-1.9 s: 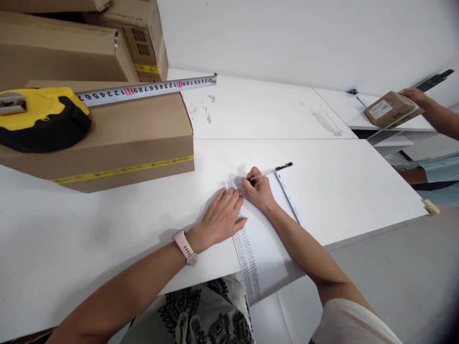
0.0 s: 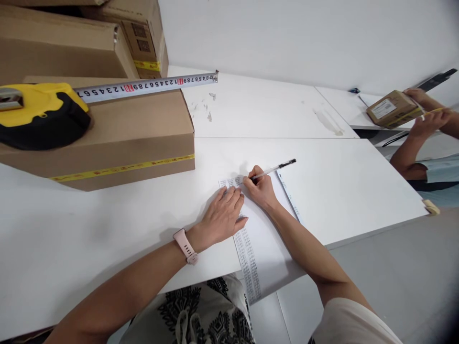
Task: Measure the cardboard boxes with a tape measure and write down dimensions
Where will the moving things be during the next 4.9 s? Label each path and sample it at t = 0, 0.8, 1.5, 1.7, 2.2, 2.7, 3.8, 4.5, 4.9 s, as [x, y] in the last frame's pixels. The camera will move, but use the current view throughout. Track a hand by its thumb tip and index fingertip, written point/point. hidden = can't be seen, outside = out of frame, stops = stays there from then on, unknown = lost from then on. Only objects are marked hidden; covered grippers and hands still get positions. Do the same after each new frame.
yellow and black tape measure: [42, 115] [42, 115] [34, 109] [6, 119] outside hidden outside outside outside
cardboard box with yellow tape: [108, 134] [108, 134] [108, 134] [108, 134] [108, 134] [90, 141] [91, 145] [99, 135] [96, 129]
black and clear pen: [272, 170] [234, 192] stops
left hand: [247, 216]/[244, 196] [223, 191]/[228, 178] [27, 109]/outside outside outside unknown
right hand: [244, 178]/[251, 181] [252, 173]/[242, 156] [247, 169]/[240, 163] [246, 157]/[241, 149] [159, 112]/[174, 91] [132, 125]/[147, 104] [141, 149]/[156, 125] [131, 142]/[154, 119] [130, 143]/[160, 124]

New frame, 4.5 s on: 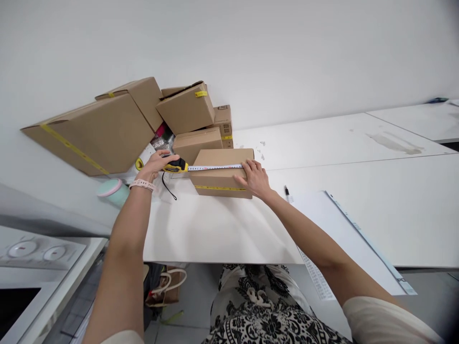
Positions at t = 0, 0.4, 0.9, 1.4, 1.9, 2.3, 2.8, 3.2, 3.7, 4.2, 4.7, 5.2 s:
yellow and black tape measure: [175, 165] [180, 162] [179, 165] [178, 170] [178, 177] [169, 220] [166, 215] [167, 211] [169, 205] [168, 204] [168, 205] [171, 240]
cardboard box with yellow tape: [222, 173] [221, 171] [223, 171] [223, 171] [225, 173] [234, 205] stops
left hand: [180, 158]/[171, 153] [183, 154]/[176, 151] [178, 153]/[172, 155] [165, 164]/[174, 161] [164, 176]/[176, 169] [148, 224]/[163, 208] [165, 223]/[162, 206] [165, 210]/[158, 206] [170, 207]/[160, 205] [170, 205]/[160, 204] [169, 205]/[161, 203] [180, 242]/[160, 236]
right hand: [235, 175]/[242, 164] [234, 175]/[244, 166] [237, 174]/[246, 166] [237, 174]/[246, 167] [238, 176]/[246, 168] [258, 216]/[263, 199] [262, 214]/[264, 198] [261, 215]/[261, 200] [260, 215]/[271, 190] [262, 214]/[286, 185] [261, 214]/[266, 192] [266, 179]/[272, 156]

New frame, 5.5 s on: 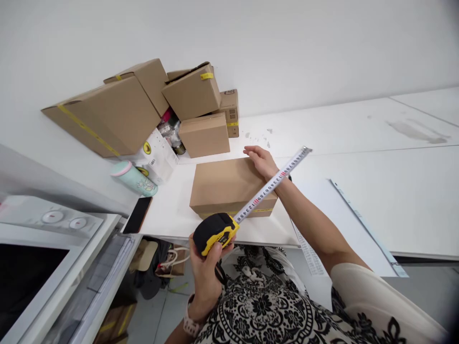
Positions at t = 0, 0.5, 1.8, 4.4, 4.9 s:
yellow and black tape measure: [215, 233] [218, 228] [272, 267] hidden [260, 286]
left hand: [216, 238]/[206, 230] [196, 238]/[215, 220] [273, 320]/[268, 238] unknown
right hand: [248, 152]/[243, 148] [263, 144]/[258, 139] [244, 157]/[242, 159] stops

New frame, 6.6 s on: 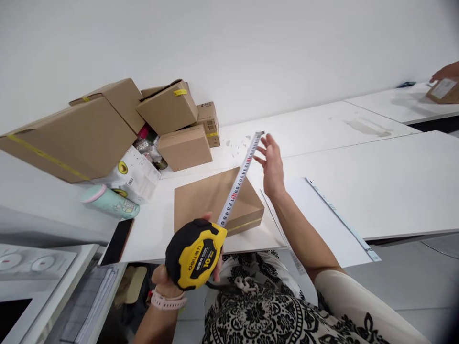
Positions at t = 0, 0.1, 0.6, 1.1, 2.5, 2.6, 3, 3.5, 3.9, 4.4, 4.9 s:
yellow and black tape measure: [196, 253] [196, 251] [192, 239] [206, 195] [207, 190] stops
black and clear pen: hidden [274, 196] [274, 196] hidden [284, 168] [293, 178] [297, 181] [301, 175] [297, 178] stops
left hand: [168, 271]/[199, 218] [161, 268]/[207, 221] [162, 239]/[193, 213] [199, 194]/[209, 187] [294, 226]/[286, 205] [295, 224]/[286, 206] [298, 222]/[288, 201] stops
right hand: [270, 146]/[265, 132] [284, 140]/[277, 126] [275, 156]/[265, 150] [256, 191]/[253, 178] [284, 175]/[284, 171] [283, 176]/[287, 176] [276, 181]/[277, 181] [278, 184]/[285, 187] stops

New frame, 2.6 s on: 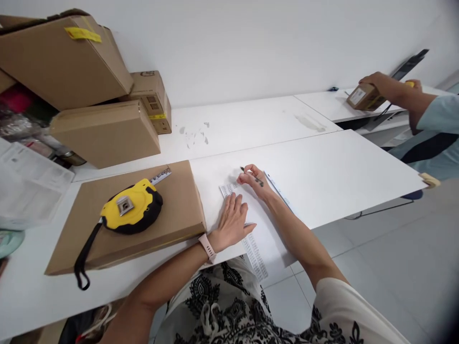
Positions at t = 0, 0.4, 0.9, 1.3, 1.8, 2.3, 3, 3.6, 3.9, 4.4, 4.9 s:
black and clear pen: [252, 177] [256, 180] [260, 172] [256, 175] [256, 175] [258, 174] stops
right hand: [241, 174]/[246, 173] [234, 179]/[236, 179] [237, 182]/[244, 185] stops

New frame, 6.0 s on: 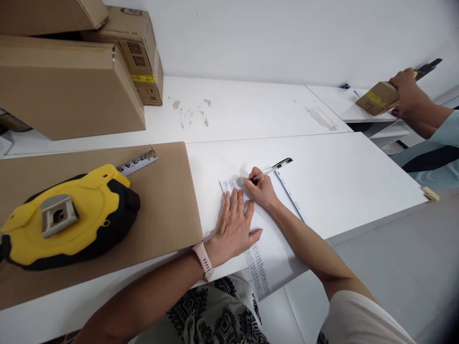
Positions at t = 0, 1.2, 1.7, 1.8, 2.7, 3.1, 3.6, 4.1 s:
yellow and black tape measure: [70, 217] [113, 195] [36, 241] [55, 235] [110, 188] outside outside outside
black and clear pen: [271, 169] [255, 198] stops
left hand: [262, 229]/[250, 201] [117, 229]/[68, 182] unknown
right hand: [244, 180]/[252, 184] [250, 172]/[241, 163] [207, 161]/[197, 143] [190, 164]/[175, 145] [154, 215]/[160, 174] [163, 213]/[161, 179] [155, 216]/[153, 184] [152, 217]/[153, 184]

